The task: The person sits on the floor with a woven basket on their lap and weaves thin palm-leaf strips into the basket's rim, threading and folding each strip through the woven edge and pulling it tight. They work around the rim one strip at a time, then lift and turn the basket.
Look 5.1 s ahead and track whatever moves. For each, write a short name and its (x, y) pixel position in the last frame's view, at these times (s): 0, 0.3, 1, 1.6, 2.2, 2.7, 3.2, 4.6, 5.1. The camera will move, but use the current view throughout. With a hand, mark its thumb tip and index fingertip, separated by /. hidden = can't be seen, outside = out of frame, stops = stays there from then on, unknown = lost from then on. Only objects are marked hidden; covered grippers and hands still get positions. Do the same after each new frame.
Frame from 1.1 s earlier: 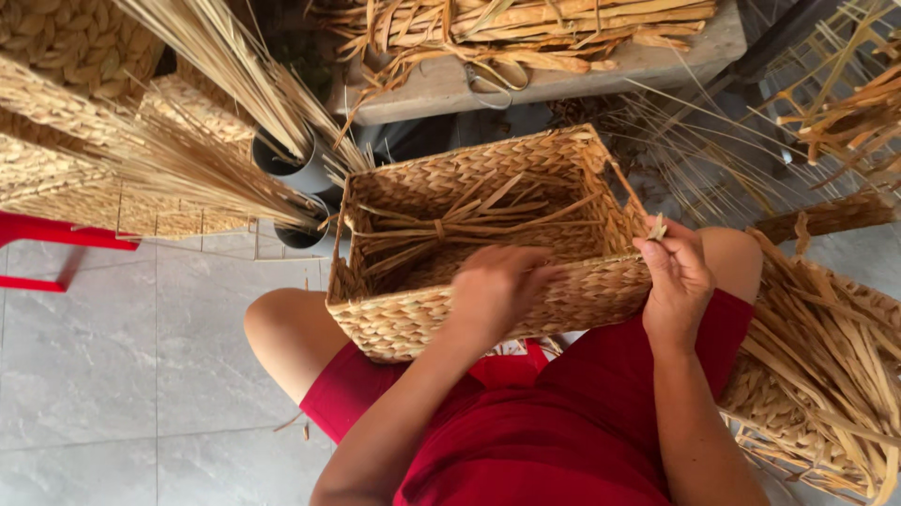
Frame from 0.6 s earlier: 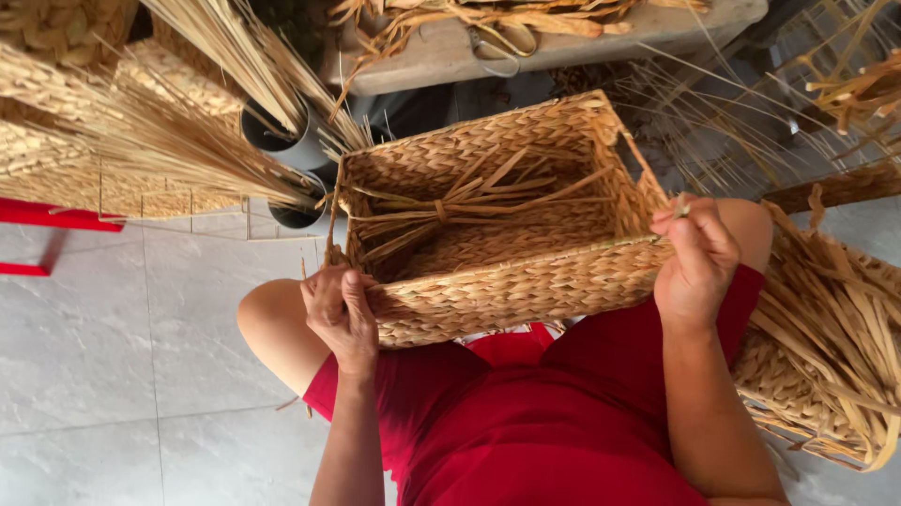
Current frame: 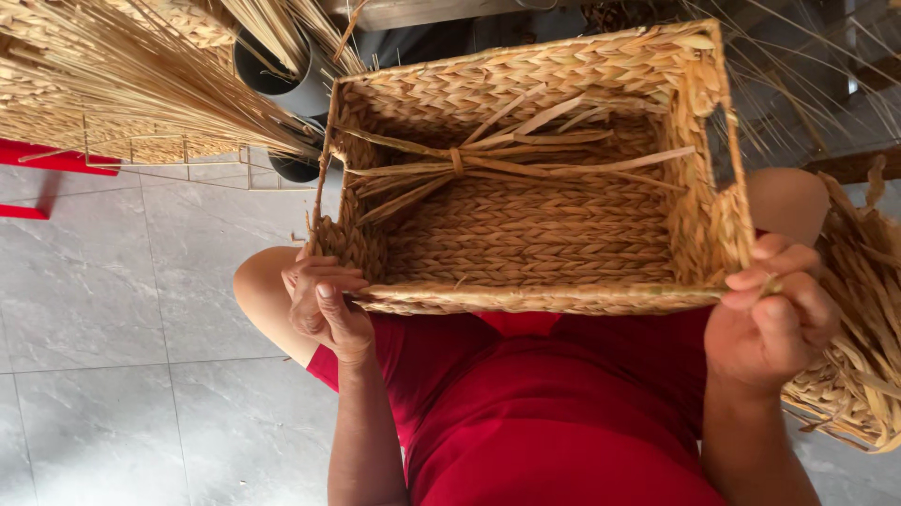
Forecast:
tied bundle of palm-leaf strips: (462, 160) (462, 160) (471, 163) (478, 167) (523, 63) outside (396, 30) (494, 248) (566, 321)
left hand: (328, 282)/(363, 278) (357, 235)/(375, 245) (472, 162)/(460, 138) (478, 208)/(470, 166) (506, 103)/(506, 76) outside outside (495, 262)/(498, 245) (534, 282)/(519, 243)
right hand: (769, 301)/(739, 304) (734, 250)/(709, 260) (728, 233)/(702, 248) (719, 235)/(690, 249) (705, 242)/(683, 254) (707, 240)/(681, 250) (726, 250)/(697, 262) unknown

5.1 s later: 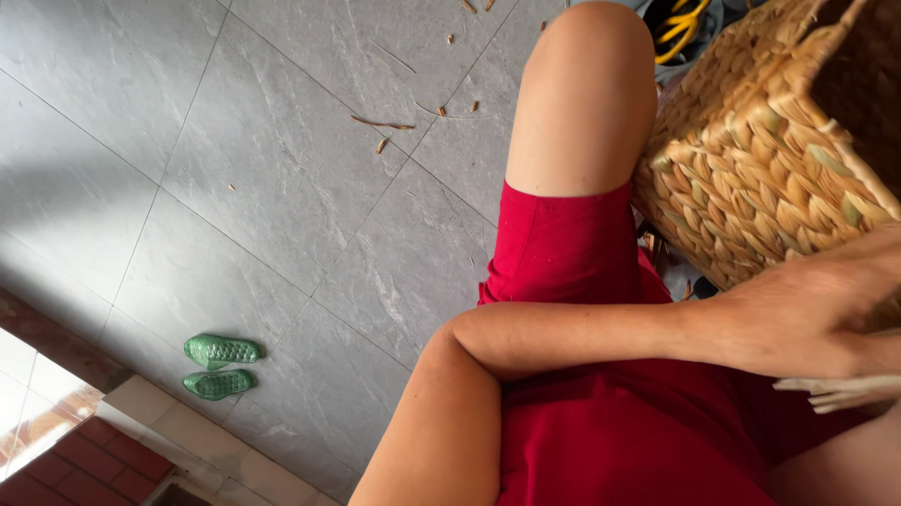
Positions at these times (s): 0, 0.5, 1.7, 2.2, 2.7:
rectangular woven basket: hidden outside outside (875, 224) outside
tied bundle of palm-leaf strips: (859, 388) outside hidden hidden outside
left hand: outside (747, 173)/(769, 135) outside outside outside/(898, 50)

